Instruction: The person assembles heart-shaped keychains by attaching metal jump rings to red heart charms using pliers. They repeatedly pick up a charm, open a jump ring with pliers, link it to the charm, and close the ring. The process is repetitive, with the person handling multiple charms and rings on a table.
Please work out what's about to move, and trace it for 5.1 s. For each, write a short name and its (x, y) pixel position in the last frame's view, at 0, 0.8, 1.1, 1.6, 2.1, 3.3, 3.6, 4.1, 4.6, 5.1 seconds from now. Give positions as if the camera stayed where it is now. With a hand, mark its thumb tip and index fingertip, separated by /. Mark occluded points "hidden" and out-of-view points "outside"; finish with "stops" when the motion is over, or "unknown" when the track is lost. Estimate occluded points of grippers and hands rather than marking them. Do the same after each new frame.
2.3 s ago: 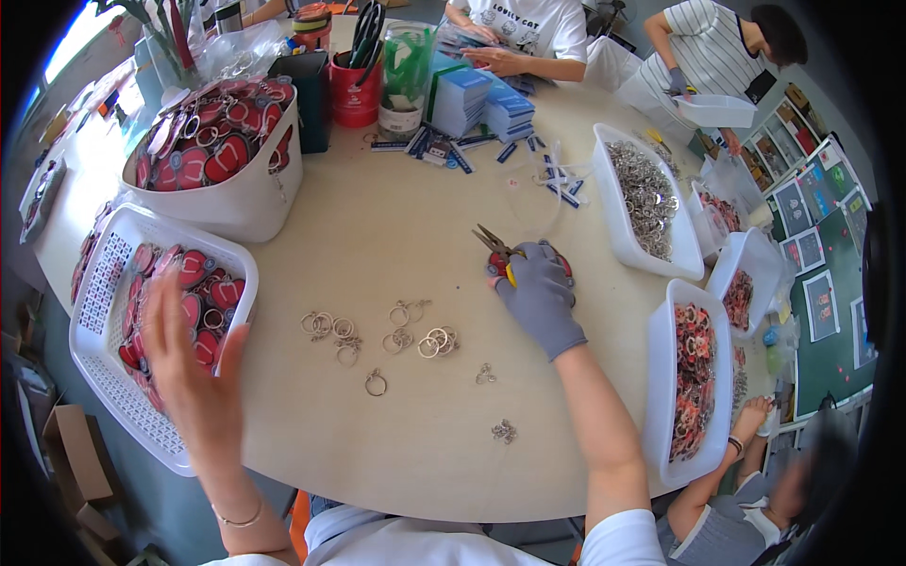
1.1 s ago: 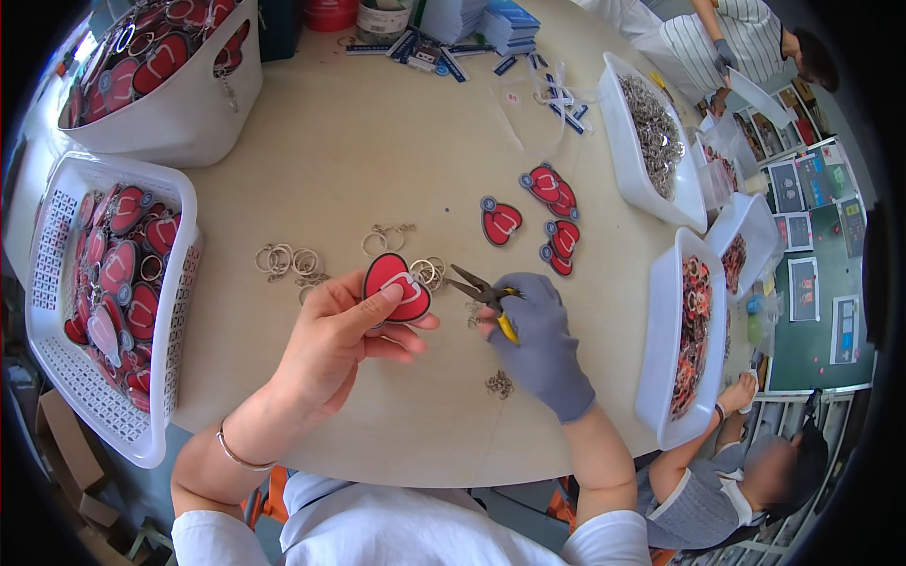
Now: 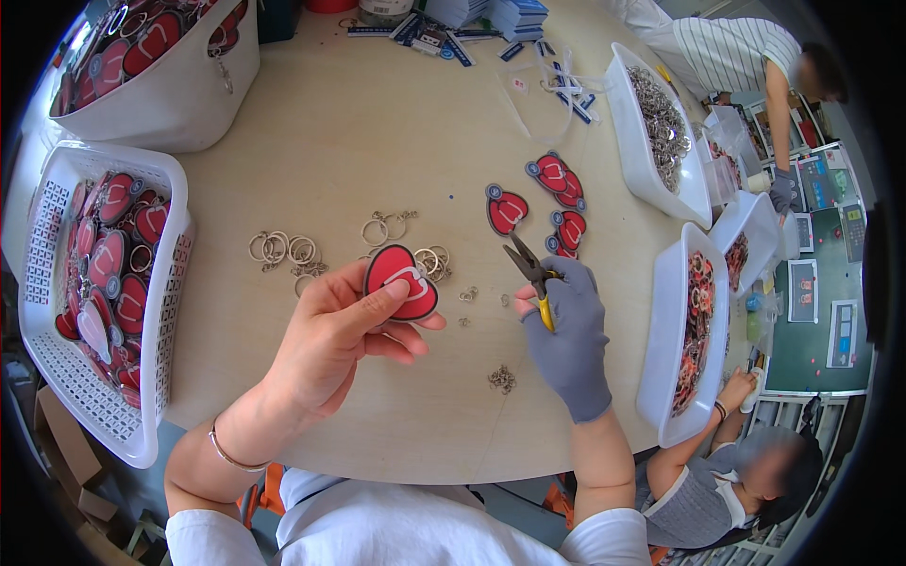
yellow-handled pliers: (535, 273) (488, 289) (481, 294) (484, 302) (454, 340) (528, 256) (558, 220) (521, 226) (472, 267) (486, 276)
red heart charm: (401, 283) (411, 299) (425, 321) (416, 316) (406, 309) (383, 281) (379, 280) (406, 296) (420, 318) (441, 340)
small metal jump ring: hidden hidden (463, 344) (464, 337) hidden (507, 302) (504, 301) (504, 301) hidden hidden
left hand: (402, 273)/(414, 289) (428, 303)/(430, 302) (457, 339)/(447, 333) (456, 335)/(440, 328) (447, 332)/(424, 308) (418, 295)/(401, 268) (413, 291)/(398, 266) (433, 307)/(427, 288) (453, 335)/(424, 323) (439, 343)/(434, 333)
right hand: (520, 305)/(531, 301) (487, 329)/(492, 320) (475, 342)/(482, 336) (476, 341)/(487, 333) (473, 334)/(476, 325) (510, 290)/(517, 282) (539, 259)/(544, 253) (502, 270)/(510, 265) (462, 313)/(468, 310) (463, 328)/(468, 323)

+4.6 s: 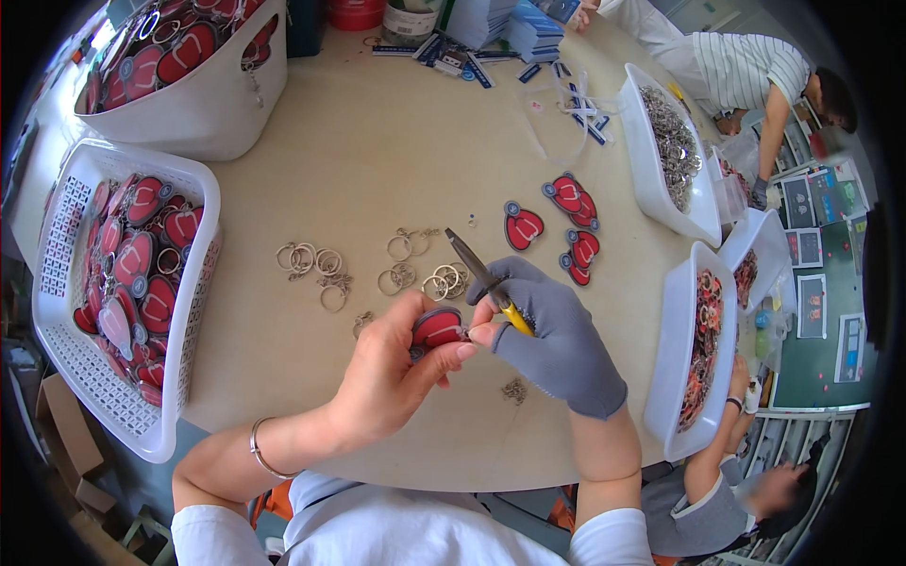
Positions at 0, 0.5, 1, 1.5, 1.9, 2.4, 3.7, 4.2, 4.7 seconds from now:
yellow-handled pliers: (490, 283) (503, 292) (436, 204) (470, 206) (481, 246) (475, 253) (477, 270) (481, 270) (507, 312)
red heart charm: (439, 330) (459, 351) (367, 274) (396, 289) (424, 343) (421, 343) (416, 369) (408, 374) (405, 410)
metal key ring with chain: (418, 242) (418, 242) (418, 242) (448, 237) (456, 288) (449, 297) (444, 315) (449, 320) (444, 345)
small metal jump ring: (466, 334) (478, 344) (471, 339) (465, 334) (458, 329) (455, 331) (449, 353) (445, 353) (437, 384)
left hand: (471, 347)/(443, 335) (457, 354)/(452, 344) (392, 278)/(380, 278) (416, 297)/(404, 292) (449, 343)/(432, 338) (446, 344)/(432, 340) (440, 356)/(432, 347) (436, 357)/(424, 353) (419, 385)/(417, 376)
right hand: (480, 326)/(485, 324) (480, 340)/(485, 335) (450, 234)/(451, 221) (460, 244)/(462, 243) (472, 292)/(469, 295) (461, 313)/(459, 305) (458, 331)/(452, 329) (459, 331)/(451, 327) (474, 372)/(484, 363)

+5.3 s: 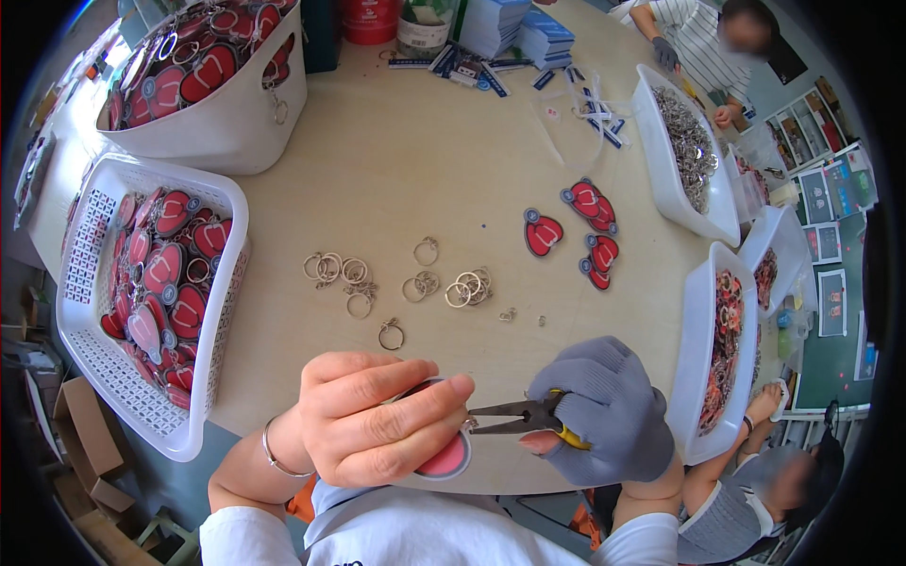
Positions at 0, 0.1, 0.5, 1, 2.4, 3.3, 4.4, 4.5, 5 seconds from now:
yellow-handled pliers: (538, 415) (542, 417) (541, 423) (531, 432) (552, 214) (540, 281) (494, 237) (489, 239) (506, 254)
red heart charm: (542, 233) (542, 233) (542, 233) (542, 233) (542, 233) (400, 249) (354, 238) (368, 245) (459, 336)
left hand: (452, 413)/(451, 415) (455, 416)/(449, 419) (460, 424)/(451, 425) (449, 416)/(455, 431) (128, 288)/(108, 244) (381, 244)/(398, 239) (343, 231)/(352, 224) (368, 241)/(374, 233) (488, 324)/(487, 312)
right hand: (527, 444)/(552, 416) (527, 444)/(554, 418) (529, 441)/(557, 421) (531, 439)/(547, 423) (537, 254)/(563, 243) (541, 302)/(544, 296) (501, 269)/(503, 258) (499, 266)/(501, 257) (487, 286)/(481, 286)

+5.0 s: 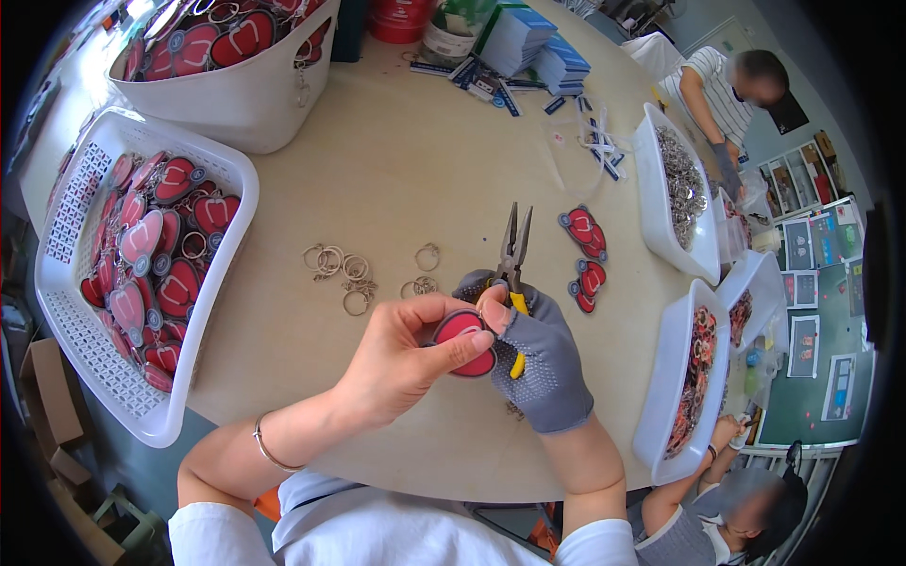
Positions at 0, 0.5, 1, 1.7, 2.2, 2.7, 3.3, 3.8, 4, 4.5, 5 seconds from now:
yellow-handled pliers: (510, 269) (528, 268) (522, 284) (522, 277) (515, 277) (529, 303) (485, 290) (540, 271) (559, 273) (559, 288) (560, 290)
red heart charm: (464, 344) (451, 347) (447, 356) (453, 347) (453, 346) (460, 341) (420, 300) (455, 343) (474, 366) (479, 377) (477, 376)
metal key ring with chain: hidden hidden hidden hidden hidden hidden (478, 315) (515, 311) (532, 330) (534, 352) (534, 356)
small metal jump ring: (483, 317) (484, 327) (484, 339) (489, 341) (482, 340) (478, 332) (455, 291) (483, 336) (502, 356) (507, 362) (506, 363)
left hand: (488, 334)/(485, 322) (484, 337)/(476, 334) (483, 346)/(470, 346) (475, 362)/(464, 333) (480, 355)/(464, 338) (460, 338)/(461, 330) (425, 304)/(428, 294) (463, 344)/(467, 338) (477, 367)/(481, 359) (484, 376)/(488, 369) (484, 376)/(490, 369)
right hand: (489, 298)/(481, 297) (488, 316)/(486, 316) (491, 334)/(495, 329) (501, 337)/(502, 336) (491, 333)/(493, 329) (492, 339)/(498, 333) (482, 326)/(493, 319) (509, 308)/(516, 308) (525, 319)/(530, 317) (524, 344)/(527, 337) (525, 346)/(527, 341)

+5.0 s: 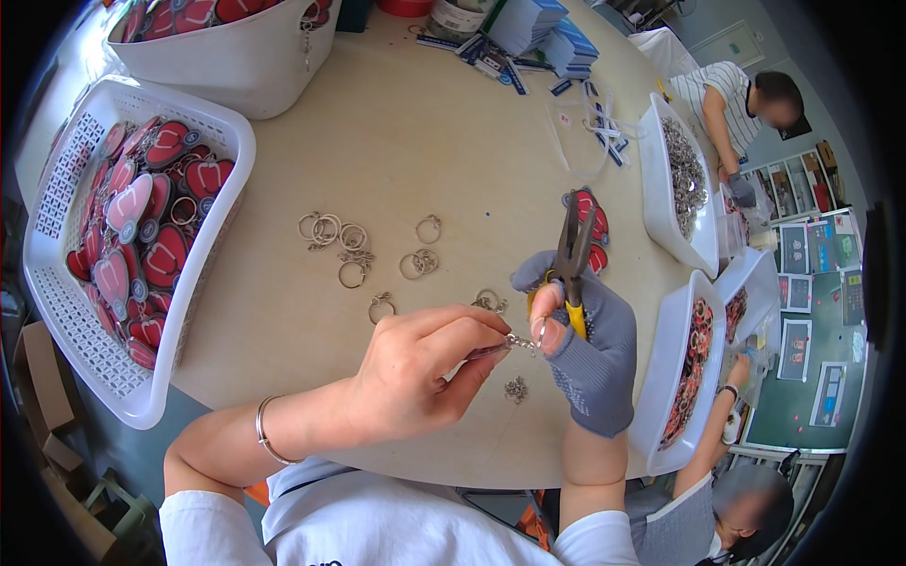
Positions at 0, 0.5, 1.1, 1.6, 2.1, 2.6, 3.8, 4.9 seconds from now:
yellow-handled pliers: (569, 266) (578, 269) (541, 388) (529, 404) (524, 410) (603, 234) (539, 287) (555, 299)
red heart charm: hidden hidden hidden hidden hidden hidden (466, 281) (479, 316)
metal key ring with chain: (541, 334) (548, 337) (491, 384) hidden hidden hidden hidden hidden
small metal jump ring: (510, 341) (510, 342) (494, 369) (479, 393) (475, 399) hidden hidden hidden
left hand: (486, 354)/(494, 347) (484, 352)/(493, 342) (462, 364)/(472, 367) (444, 363)/(460, 385) (447, 371)/(461, 395) (178, 252)/(172, 210) (469, 267)/(477, 279) (495, 323)/(490, 319)
right hand: (531, 323)/(533, 319) (538, 329)/(537, 321) (518, 420)/(553, 398) (510, 420)/(548, 416) (521, 424)/(548, 415) (578, 256)/(598, 252) (533, 316)/(542, 311) (532, 329)/(535, 325)

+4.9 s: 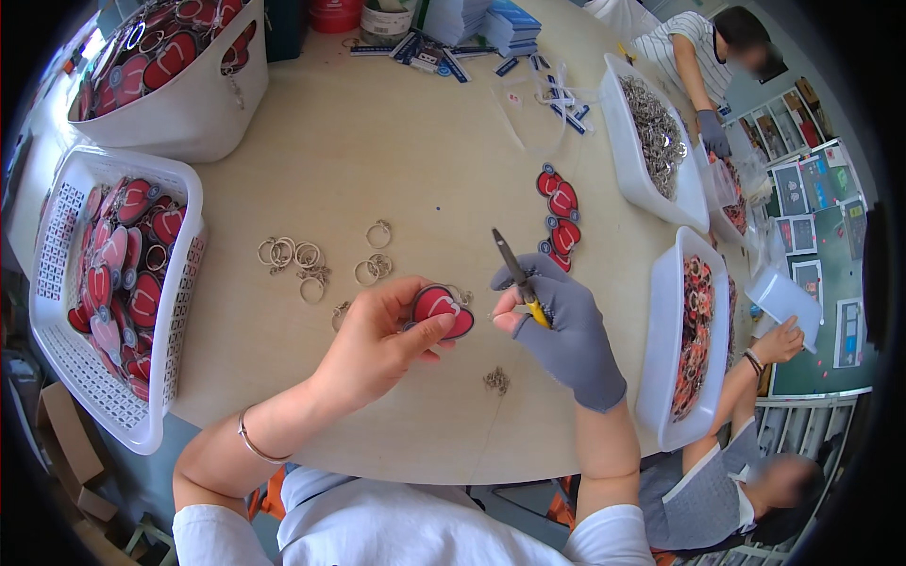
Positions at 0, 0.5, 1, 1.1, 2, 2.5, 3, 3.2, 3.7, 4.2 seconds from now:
yellow-handled pliers: (522, 283) (492, 289) (484, 296) (484, 293) (481, 288) (483, 280) (492, 282) (490, 305) (509, 288) (423, 219)
red heart charm: (442, 311) (445, 328) (443, 329) (443, 331) (445, 340) (444, 344) (443, 344) (450, 352) (451, 350) (372, 337)
small metal jump ring: (491, 317) (469, 329) (472, 338) (471, 338) (469, 339) (472, 341) (467, 338) (468, 350) hidden hidden
left hand: (457, 317)/(455, 313) (464, 343)/(451, 329) (471, 348)/(450, 341) (469, 350)/(448, 340) (461, 354)/(454, 337) (462, 352)/(454, 340) (455, 349)/(454, 339) (449, 352)/(456, 345) (435, 342)/(452, 329) (367, 336)/(374, 325)
right hand: (502, 317)/(505, 313) (482, 331)/(486, 326) (484, 340)/(490, 326) (484, 343)/(489, 330) (476, 334)/(477, 327) (478, 332)/(478, 333) (475, 330)/(478, 329) (484, 345)/(488, 331) (475, 340)/(482, 335) (430, 260)/(432, 238)

